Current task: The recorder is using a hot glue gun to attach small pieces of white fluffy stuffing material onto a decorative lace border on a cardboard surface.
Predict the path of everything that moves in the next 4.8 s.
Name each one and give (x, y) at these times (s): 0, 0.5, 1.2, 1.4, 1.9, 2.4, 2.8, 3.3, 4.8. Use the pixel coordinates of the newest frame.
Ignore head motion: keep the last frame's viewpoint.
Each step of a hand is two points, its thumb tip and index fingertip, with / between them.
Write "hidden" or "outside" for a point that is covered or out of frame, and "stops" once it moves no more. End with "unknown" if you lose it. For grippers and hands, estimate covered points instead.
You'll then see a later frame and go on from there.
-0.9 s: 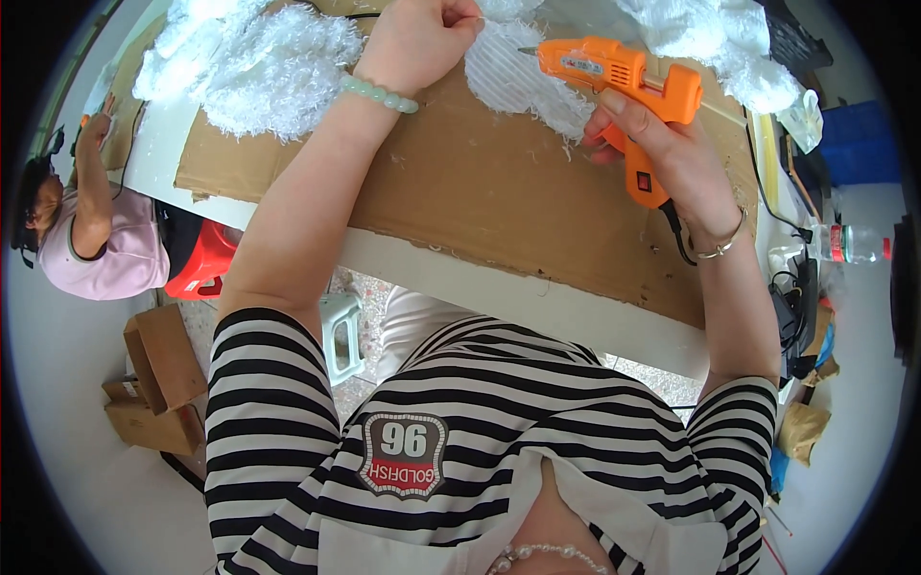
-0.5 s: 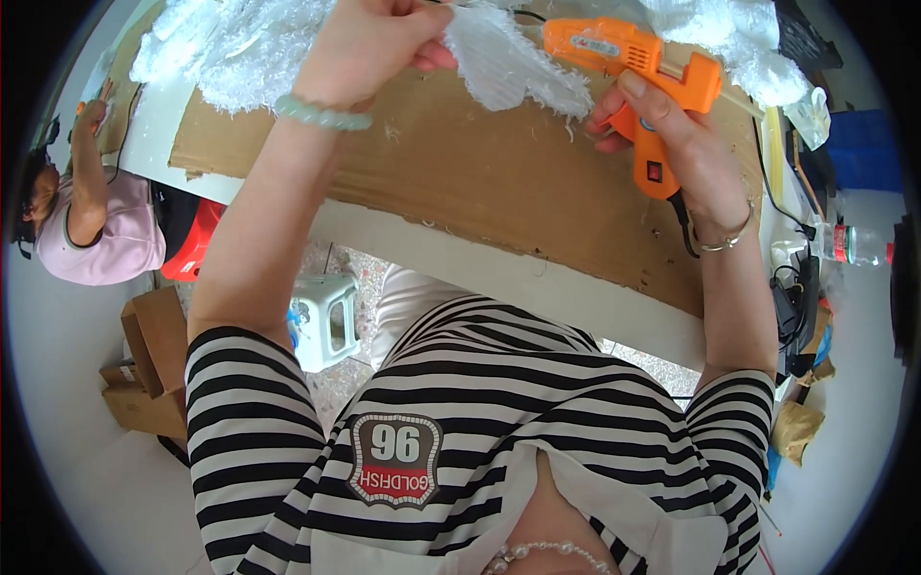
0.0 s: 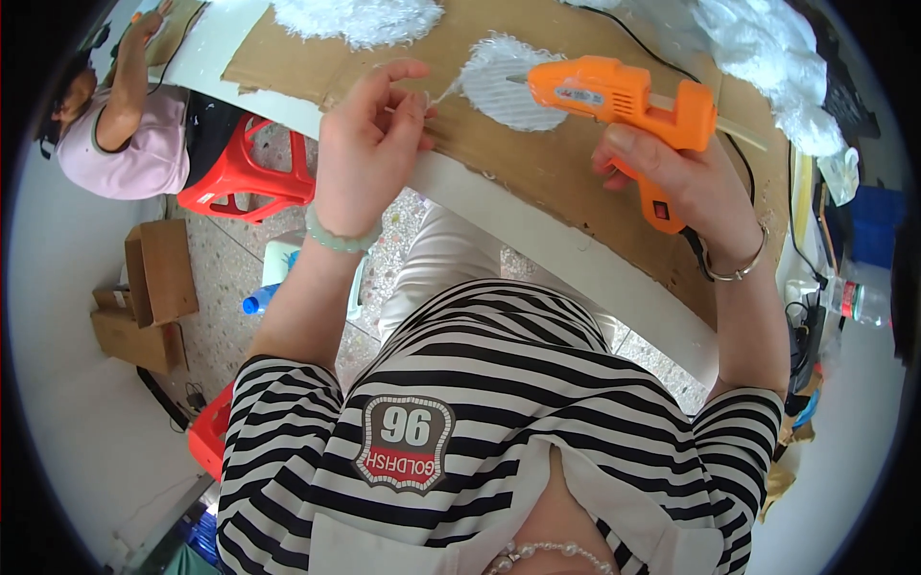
orange hot glue gun: (630, 103) (584, 76) (584, 83) (591, 89) (618, 106) (679, 108) (630, 110) (610, 108) (620, 113)
white lace piece with fluffy border: (512, 83) (511, 87) (513, 90) (516, 92) (518, 84) (530, 82) (519, 77) (525, 72) (531, 71)
left hand: (416, 98)/(422, 76) (459, 101)/(449, 80) (457, 88)/(460, 79) (460, 90)/(464, 78) (466, 83)/(467, 75) (481, 55)/(474, 47) (447, 89)/(449, 72) (486, 89)/(487, 81) (493, 95)/(490, 77)
right hand: (615, 132)/(599, 134) (562, 99)/(569, 116) (562, 107)/(573, 122) (568, 117)/(582, 133) (602, 130)/(617, 156) (667, 128)/(665, 163) (607, 128)/(611, 149) (590, 126)/(607, 154) (602, 133)/(618, 159)

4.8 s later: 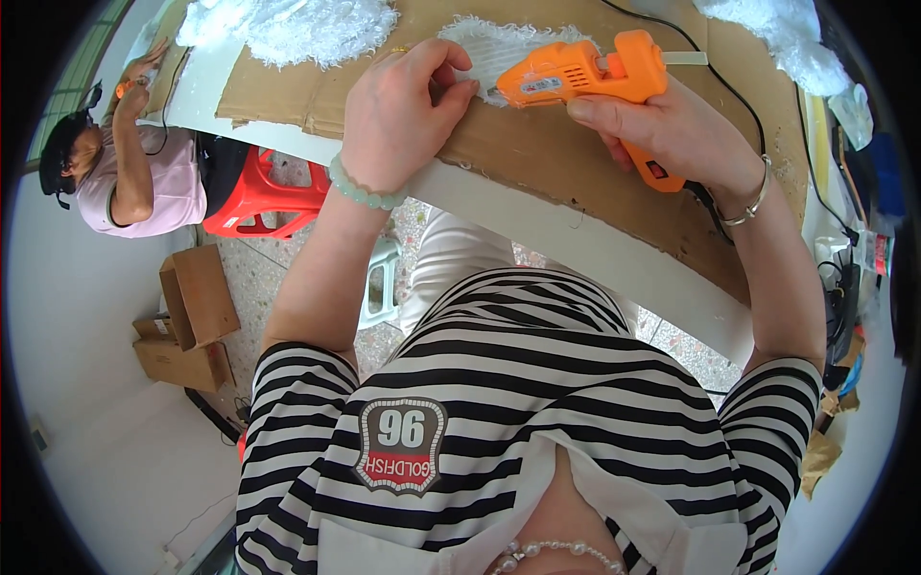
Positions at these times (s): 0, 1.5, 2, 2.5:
orange hot glue gun: (590, 81) (604, 75) (654, 73) (633, 85)
white lace piece with fluffy border: (498, 55) (503, 52) (509, 54) (518, 54)
left hand: (464, 87)/(457, 70) (477, 91)/(475, 63) (476, 77)/(473, 54) (495, 100)/(504, 74)
right hand: (571, 106)/(600, 130) (579, 96)/(616, 129) (634, 94)/(653, 127) (610, 103)/(633, 135)

